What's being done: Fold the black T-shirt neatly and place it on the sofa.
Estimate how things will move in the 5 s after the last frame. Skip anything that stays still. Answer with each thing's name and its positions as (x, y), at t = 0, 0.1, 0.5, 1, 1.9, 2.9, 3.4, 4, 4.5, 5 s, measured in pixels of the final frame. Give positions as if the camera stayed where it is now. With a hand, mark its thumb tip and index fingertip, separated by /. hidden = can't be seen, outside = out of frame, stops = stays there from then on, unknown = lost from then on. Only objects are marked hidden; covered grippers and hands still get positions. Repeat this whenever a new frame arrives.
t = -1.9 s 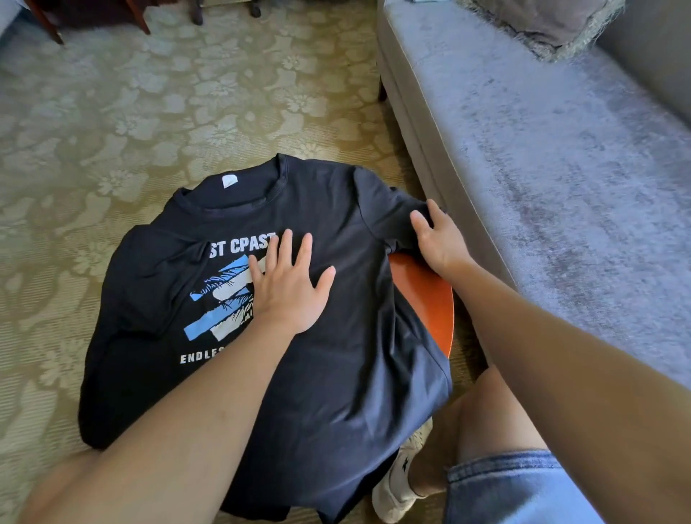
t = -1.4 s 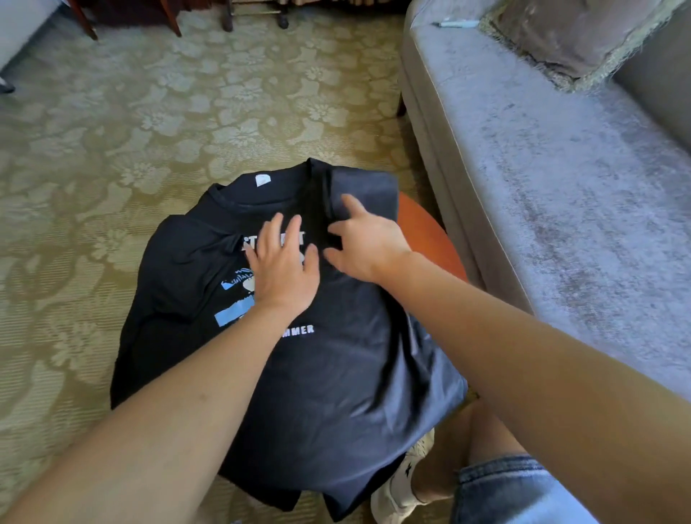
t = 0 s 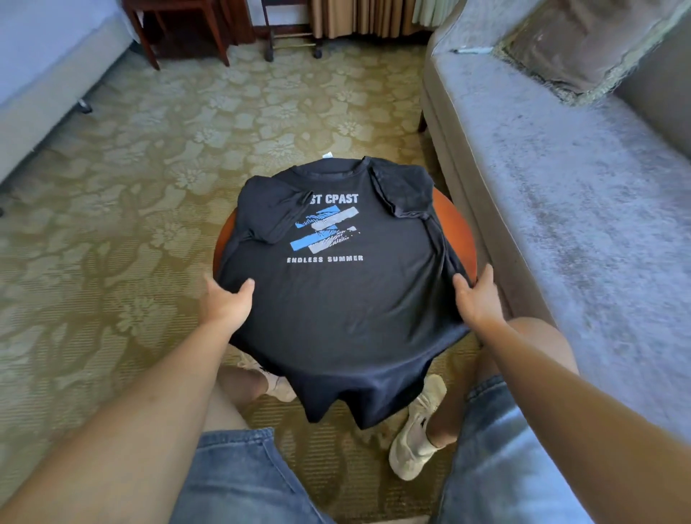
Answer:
black T-shirt: (340, 281) (341, 284) (340, 274) (345, 254) (346, 249) (344, 251) (340, 249) (358, 252) (357, 275) (344, 267)
left hand: (252, 280)/(204, 274) (247, 292)/(200, 287) (229, 249)/(235, 224) (264, 265)/(233, 242) (257, 280)/(247, 245) (265, 269)/(267, 256) (261, 267)/(261, 255) (225, 259)/(221, 243) (241, 315)/(249, 281) (253, 277)/(253, 268)
right hand: (456, 276)/(486, 267) (452, 295)/(484, 287) (456, 251)/(447, 233) (442, 257)/(463, 235) (460, 259)/(459, 269) (454, 272)/(449, 273) (419, 266)/(418, 263) (545, 277)/(522, 262) (500, 282)/(488, 270) (440, 262)/(434, 260)

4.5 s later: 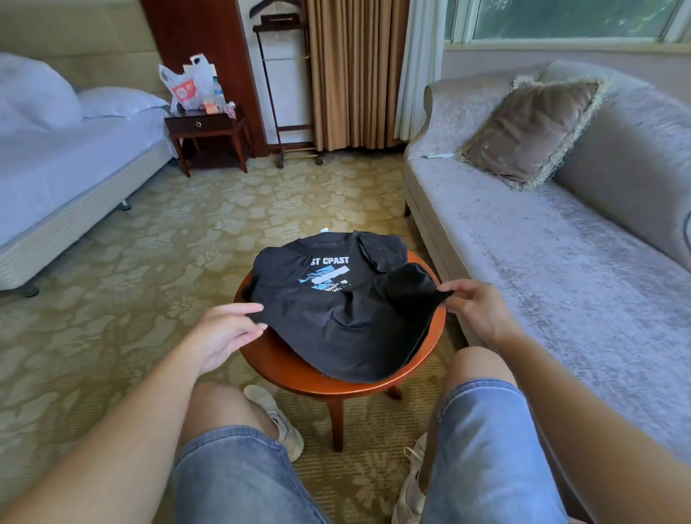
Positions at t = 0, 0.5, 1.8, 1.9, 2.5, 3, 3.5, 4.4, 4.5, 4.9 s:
black T-shirt: (343, 303) (333, 299) (342, 337) (343, 337) (351, 290) (340, 289) stops
left hand: (257, 332)/(263, 309) (266, 306)/(266, 302) (207, 326)/(210, 322) (204, 326)/(207, 323) (230, 237)/(232, 233) (248, 233)/(239, 230) (308, 268)/(290, 257) (300, 275)/(280, 263) (299, 277)/(279, 260) (281, 292)/(246, 275)
right hand: (447, 303)/(436, 293) (405, 294)/(401, 293) (497, 283)/(488, 290) (499, 284)/(490, 290) (457, 217)/(451, 221) (418, 209)/(425, 208) (365, 263)/(379, 251) (373, 274)/(390, 261) (375, 274)/(392, 261) (377, 278)/(394, 266)

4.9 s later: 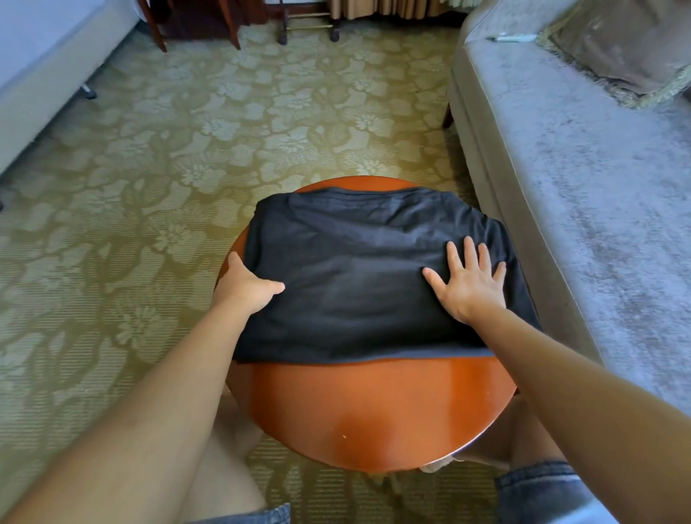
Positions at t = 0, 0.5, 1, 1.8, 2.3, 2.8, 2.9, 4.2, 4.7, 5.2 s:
black T-shirt: (367, 278) (360, 271) (429, 304) (391, 276) (364, 286) (390, 301) (395, 295) hidden outside outside
left hand: (282, 282)/(230, 250) (247, 250)/(259, 230) (490, 282)/(476, 212) (387, 288)/(354, 290) (312, 287)/(259, 262) (324, 263)/(311, 213) (331, 252)/(326, 208) unknown
right hand: (426, 267)/(451, 242) (395, 302)/(410, 267) (508, 282)/(480, 284) (467, 273)/(493, 240) (427, 274)/(464, 268) (476, 296)/(494, 244) (482, 292)/(479, 250) unknown

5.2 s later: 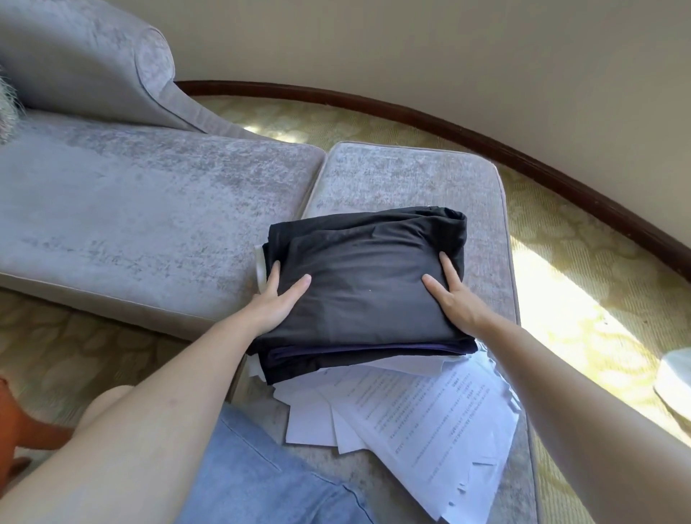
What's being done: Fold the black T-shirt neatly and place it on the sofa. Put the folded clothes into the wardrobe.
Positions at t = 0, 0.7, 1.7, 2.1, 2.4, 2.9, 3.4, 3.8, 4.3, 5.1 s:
black T-shirt: (365, 281) (362, 280) (344, 259) (349, 270) (344, 272) (343, 268) (322, 235) (9, 215) hidden hidden
stack of folded clothes: (367, 351) (359, 339) (339, 316) (325, 328) (324, 323) (333, 313) (291, 298) outside hidden hidden
left hand: (314, 269)/(279, 257) (305, 271)/(253, 263) (284, 261)/(228, 229) (284, 273)/(274, 244) (291, 269)/(284, 256) (293, 269)/(286, 257) (254, 241)/(238, 212) outside unknown
right hand: (423, 274)/(439, 250) (418, 270)/(436, 244) (400, 255)/(418, 231) (400, 265)/(423, 240) (397, 268)/(419, 240) (399, 265)/(418, 239) (375, 234)/(401, 194) (99, 187)/(130, 121) outside unknown

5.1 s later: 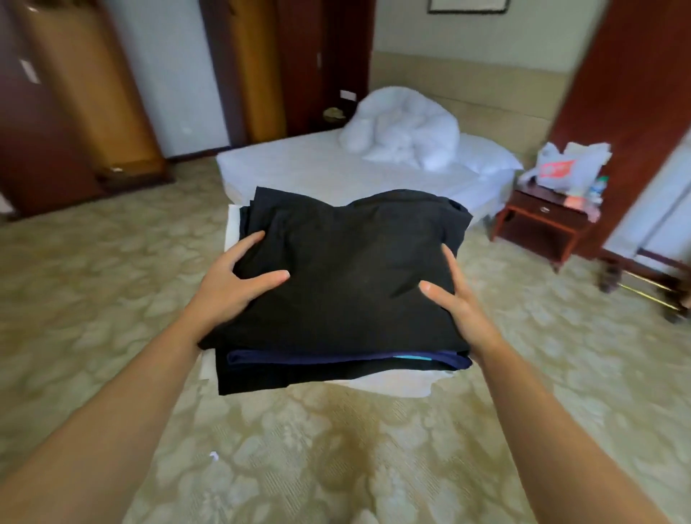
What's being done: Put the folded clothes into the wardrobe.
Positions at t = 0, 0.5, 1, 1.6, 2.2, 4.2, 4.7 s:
black T-shirt: (348, 276) (190, 133) (115, 92) (79, 58) (58, 35) outside outside
stack of folded clothes: (340, 365) (194, 184) (118, 125) (84, 81) (63, 56) outside outside
left hand: (283, 273)/(267, 229) (142, 132)/(126, 106) (82, 90)/(70, 72) (52, 53)/(41, 44) (39, 29)/(28, 22) outside unknown
right hand: (419, 287)/(435, 244) (233, 131)/(246, 116) (144, 91)/(158, 82) (100, 54)/(108, 48) (76, 35)/(84, 29) unknown

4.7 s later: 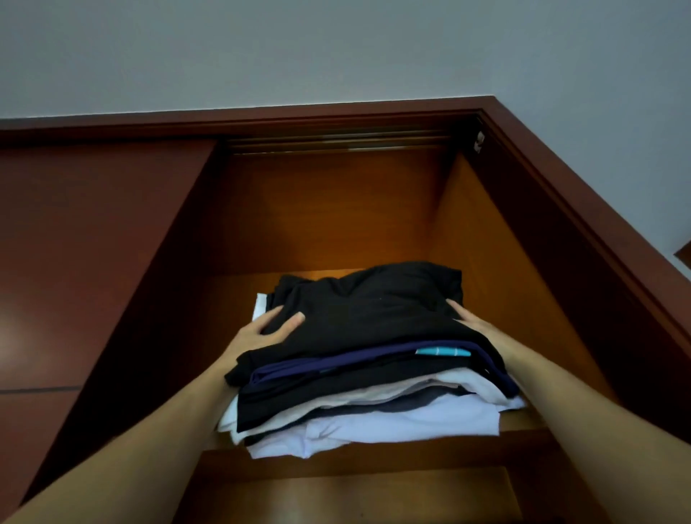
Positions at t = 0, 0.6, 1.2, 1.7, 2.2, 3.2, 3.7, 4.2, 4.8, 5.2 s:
black T-shirt: (374, 302) (379, 312) (370, 323) (367, 320) (361, 321) (412, 329) (431, 332) (436, 348) (430, 349) (439, 341)
stack of folded clothes: (375, 388) (378, 387) (365, 385) (367, 371) (363, 370) (424, 373) (439, 373) (440, 375) (443, 375) (447, 372)

